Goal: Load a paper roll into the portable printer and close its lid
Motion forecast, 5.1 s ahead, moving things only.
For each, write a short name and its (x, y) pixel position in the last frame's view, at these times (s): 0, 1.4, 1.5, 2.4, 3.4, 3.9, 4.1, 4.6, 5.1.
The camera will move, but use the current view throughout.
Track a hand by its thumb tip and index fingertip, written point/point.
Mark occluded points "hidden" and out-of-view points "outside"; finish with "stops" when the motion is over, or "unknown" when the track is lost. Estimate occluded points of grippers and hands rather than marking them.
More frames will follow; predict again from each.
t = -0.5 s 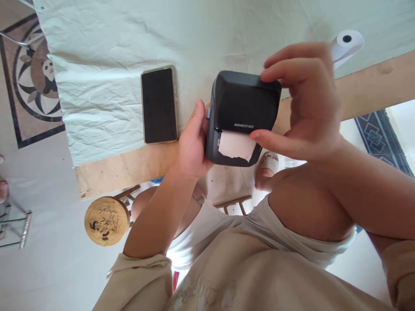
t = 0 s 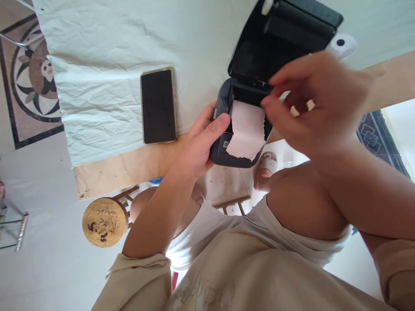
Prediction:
black portable printer: (241, 123) (233, 118) (232, 118) (236, 116) stops
thin, nearly used-up paper roll: (247, 124) (275, 82) stops
full white paper roll: (341, 48) (341, 48) (341, 48) (278, 90) (240, 120) (234, 141) (231, 149) (232, 147) (233, 145)
left hand: (227, 111)/(235, 106) (208, 102)/(224, 111) (208, 102)/(223, 113) (212, 102)/(229, 105) (235, 131)/(223, 95) (228, 117)/(219, 92) (223, 110)/(226, 106) (223, 116)/(226, 113) (196, 101)/(231, 102)
right hand: (263, 107)/(260, 95) (318, 65)/(348, 11) (321, 62)/(352, 5) (260, 125)/(256, 82) unknown

